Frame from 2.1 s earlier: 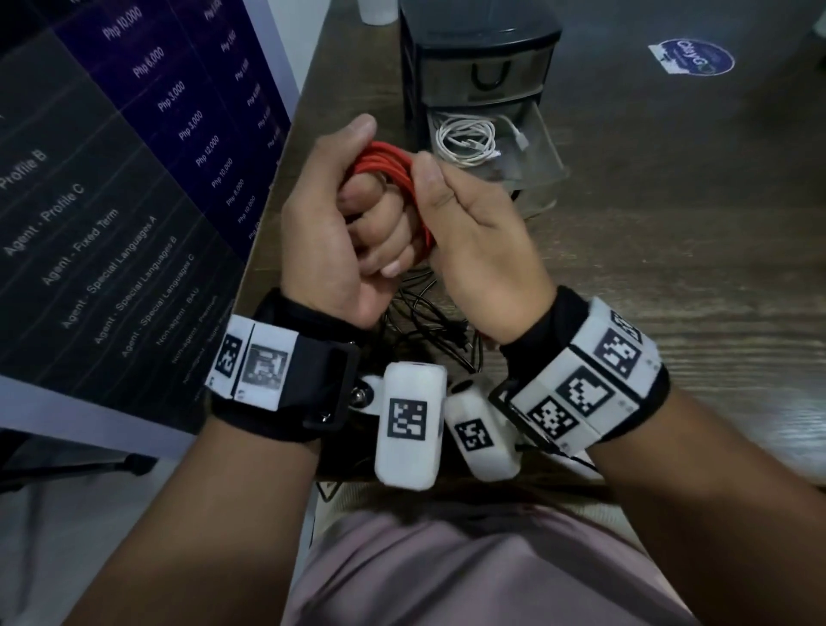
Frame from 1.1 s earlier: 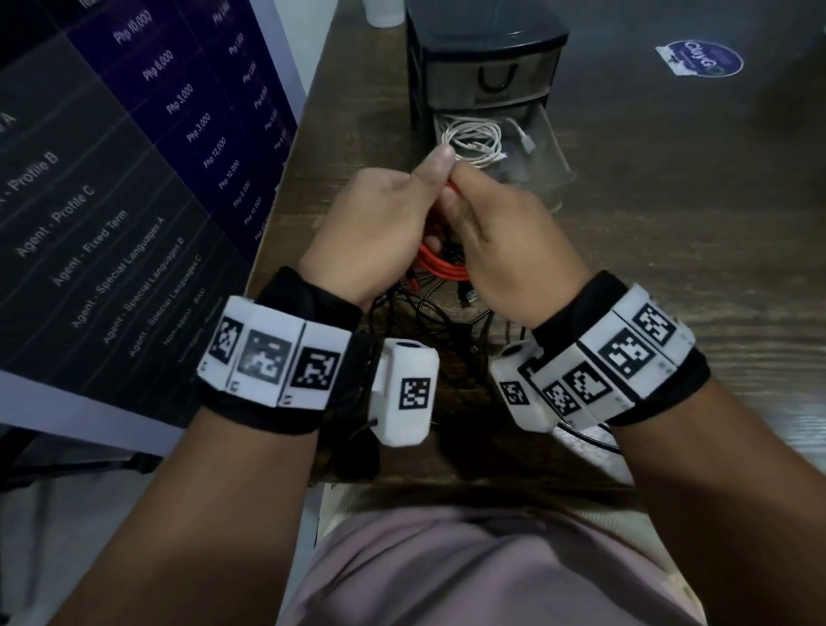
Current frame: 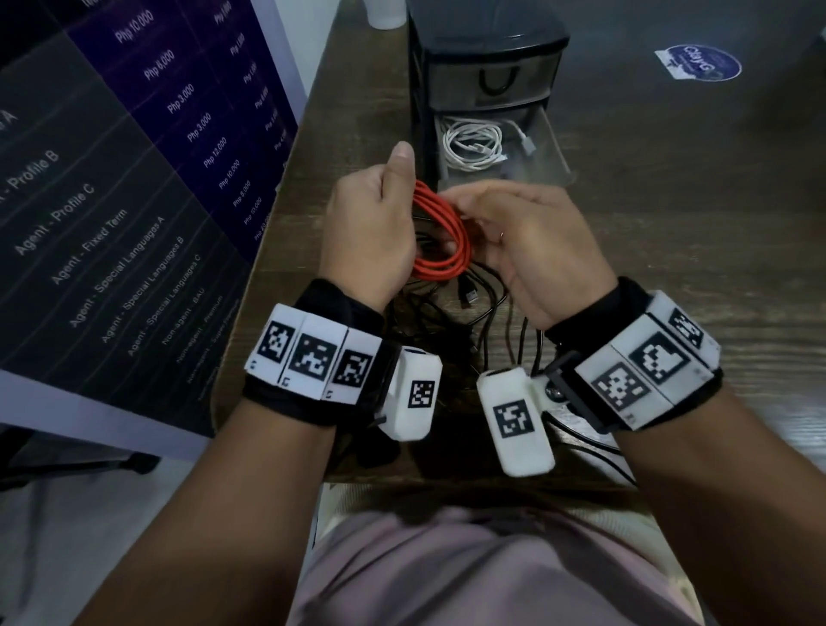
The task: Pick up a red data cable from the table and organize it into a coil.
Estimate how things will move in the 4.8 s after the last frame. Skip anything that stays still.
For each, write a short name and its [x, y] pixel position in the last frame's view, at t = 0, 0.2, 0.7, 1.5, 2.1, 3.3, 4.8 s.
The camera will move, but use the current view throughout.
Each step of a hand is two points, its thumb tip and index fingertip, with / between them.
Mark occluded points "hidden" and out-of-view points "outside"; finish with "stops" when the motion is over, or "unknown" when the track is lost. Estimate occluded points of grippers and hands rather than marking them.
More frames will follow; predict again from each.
red data cable: [436, 232] [443, 239] [443, 245] [431, 227] [428, 228] [434, 250] [404, 198]
left hand: [405, 135]/[403, 217] [413, 145]/[408, 222] [409, 145]/[407, 228] [388, 135]/[390, 205] [381, 133]/[391, 215] [436, 167]/[409, 229] [364, 113]/[374, 186]
right hand: [463, 203]/[434, 208] [430, 209]/[422, 214] [442, 223]/[472, 176] [431, 231]/[442, 203] [432, 221]/[431, 156] [460, 257]/[447, 244] [449, 230]/[439, 231]

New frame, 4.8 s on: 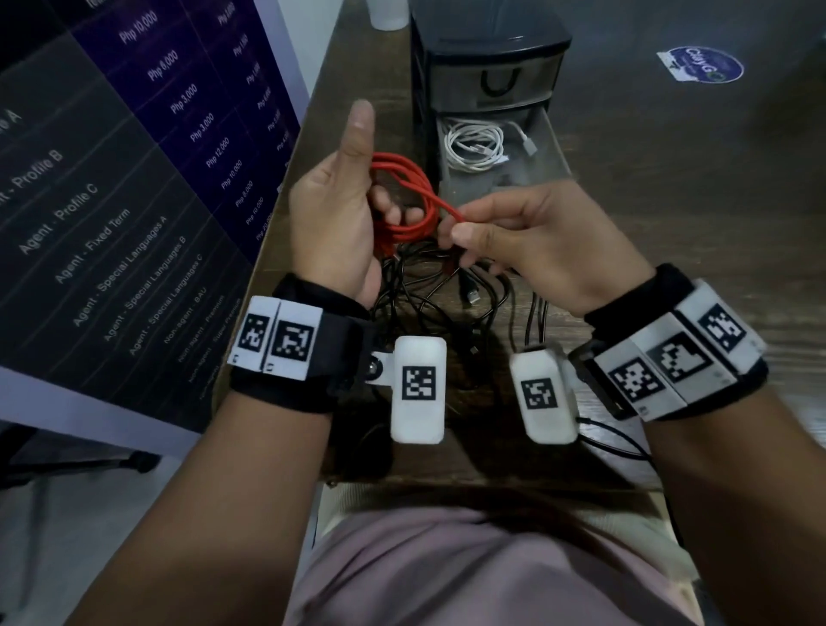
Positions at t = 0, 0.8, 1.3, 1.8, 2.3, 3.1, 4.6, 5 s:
red data cable: [407, 199] [430, 189] [441, 198] [455, 168] [489, 184] [466, 183] [477, 150] [473, 166]
left hand: [367, 114]/[376, 186] [360, 116]/[389, 182] [376, 138]/[443, 195] [427, 145]/[453, 165] [462, 155]/[492, 170] [442, 132]/[456, 168] [443, 163]/[449, 157] [430, 175]/[444, 165]
right hand: [451, 231]/[441, 231] [476, 191]/[493, 151] [456, 215]/[480, 164] [439, 191]/[467, 138] [485, 144]/[458, 149] [500, 182]/[484, 192] [469, 206]/[471, 206] [481, 205]/[470, 217]

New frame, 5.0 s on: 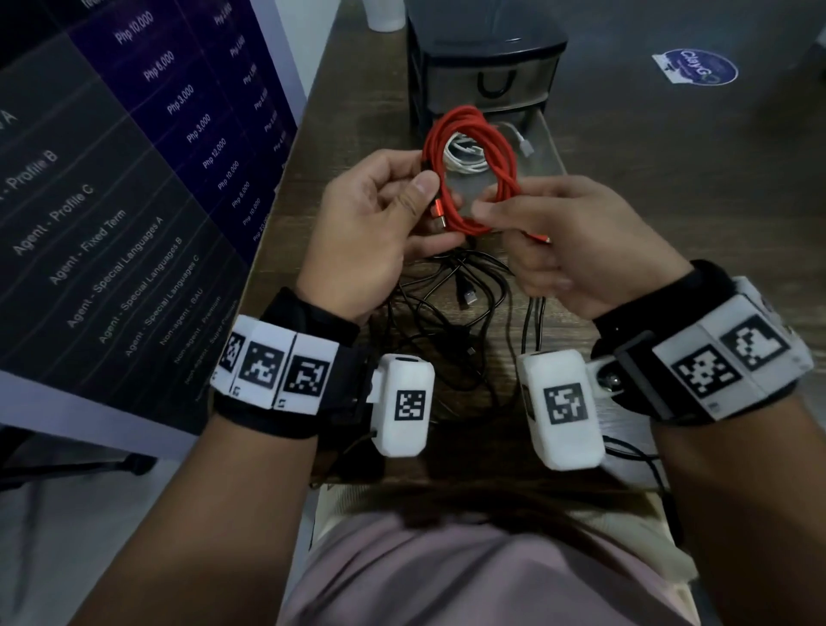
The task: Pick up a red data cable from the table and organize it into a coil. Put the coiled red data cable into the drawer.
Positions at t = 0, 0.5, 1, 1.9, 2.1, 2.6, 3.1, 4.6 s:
red data cable: [470, 168] [478, 165] [484, 159] [501, 196] [500, 199] [488, 202] [447, 225] [485, 170]
left hand: [427, 176]/[441, 167] [437, 163]/[446, 170] [451, 159]/[457, 162] [471, 199]/[481, 196] [465, 190]/[473, 196] [480, 202]/[461, 190] [448, 233]/[445, 216] [462, 187]/[470, 192]
right hand: [477, 207]/[467, 219] [466, 221]/[476, 216] [466, 224]/[472, 218] [467, 247]/[478, 249] [480, 241]/[486, 240] [459, 249]/[478, 243] [455, 242]/[462, 208] [487, 162]/[475, 148]

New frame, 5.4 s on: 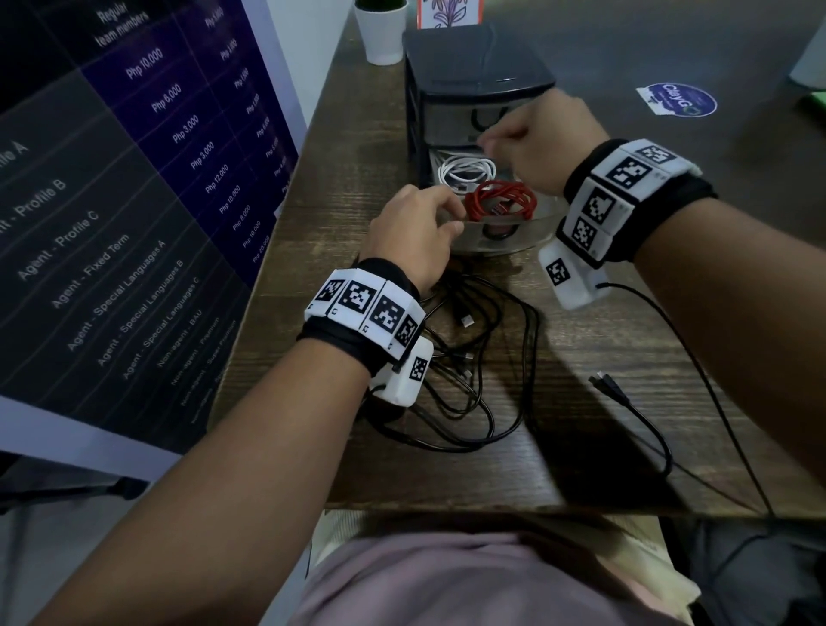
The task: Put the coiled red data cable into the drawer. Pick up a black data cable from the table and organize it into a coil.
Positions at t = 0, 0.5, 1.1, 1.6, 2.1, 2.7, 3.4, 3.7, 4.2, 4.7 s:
thick black data cable: [497, 368] [497, 368] [497, 368] [435, 348] [431, 335] [440, 305] [472, 320] [467, 296] [442, 315] [457, 163]
thin black data cable: [454, 355] [454, 355] [454, 355] [454, 355] [454, 355] [445, 337] [447, 352] stops
left hand: [461, 217]/[466, 213] [446, 219]/[449, 177] [402, 303]/[407, 292] [407, 315]/[407, 280] [415, 267]/[417, 279] [348, 235]/[351, 226] [410, 235]/[433, 235] [399, 232]/[423, 239] [392, 217]/[426, 194] [409, 211]/[412, 253]
right hand: [494, 133]/[480, 138] [508, 146]/[479, 149] [471, 261]/[443, 264] [444, 287]/[430, 280] [457, 299]/[408, 256] [492, 161]/[495, 168] [453, 150]/[463, 142] [575, 47]/[589, 110] [383, 258]/[395, 212] [552, 61]/[526, 119]

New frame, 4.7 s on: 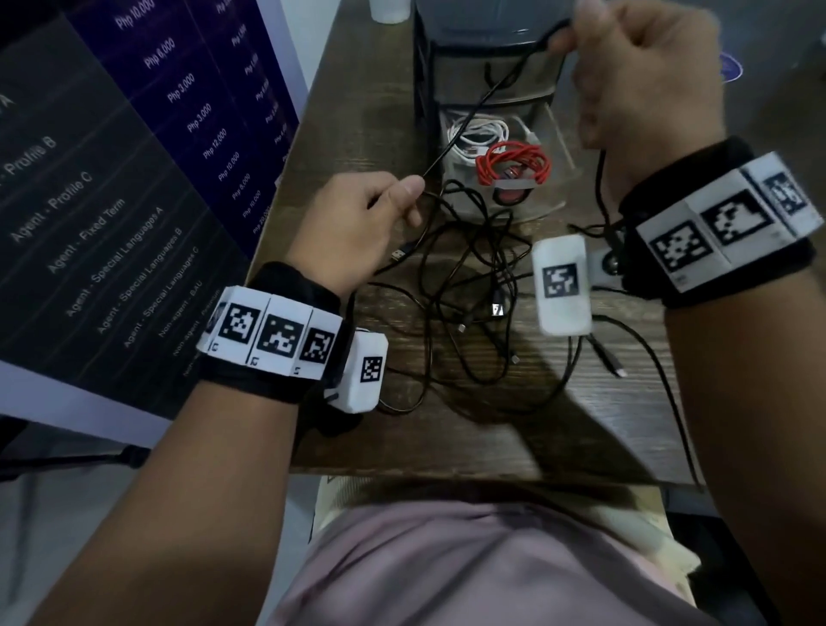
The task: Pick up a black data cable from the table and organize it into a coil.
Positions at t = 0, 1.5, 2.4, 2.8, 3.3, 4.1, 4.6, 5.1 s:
thick black data cable: [471, 116] [548, 100] [485, 208] [440, 174] [533, 118] [465, 166] hidden hidden
thin black data cable: [462, 290] [439, 294] [438, 269] [427, 259] [423, 242] [440, 287] hidden hidden
left hand: [418, 169]/[420, 215] [381, 219]/[384, 210] [384, 216]/[385, 219] [378, 209]/[370, 222] [334, 241]/[372, 252] [411, 242]/[435, 220] unknown
right hand: outside/[549, 64] [696, 19]/[661, 49] [535, 107]/[508, 60] [460, 139]/[469, 166] [615, 38]/[598, 84] [523, 115]/[516, 138] unknown

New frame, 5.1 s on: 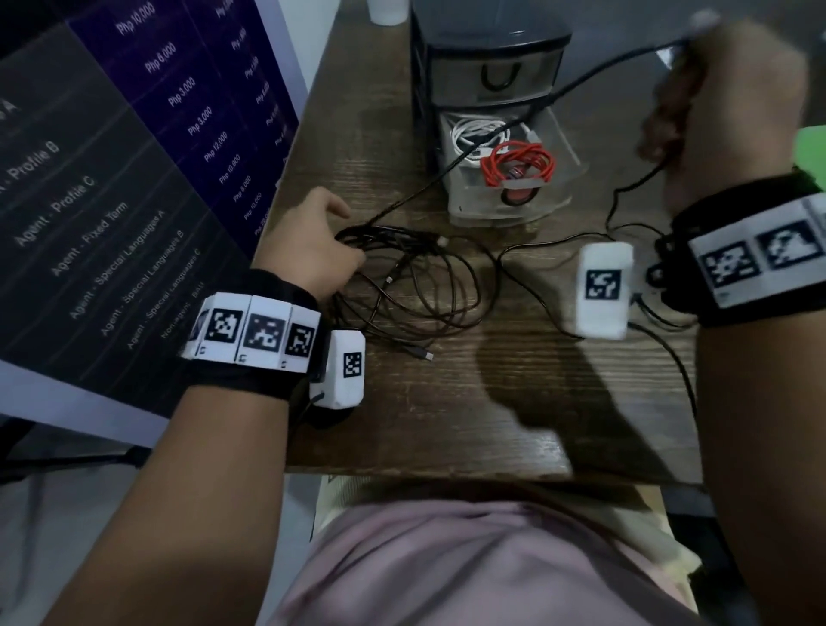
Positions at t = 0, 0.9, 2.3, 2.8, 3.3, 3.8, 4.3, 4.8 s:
thick black data cable: hidden [431, 113] [476, 237] [593, 249] [438, 235] [491, 246] [492, 245] [584, 242]

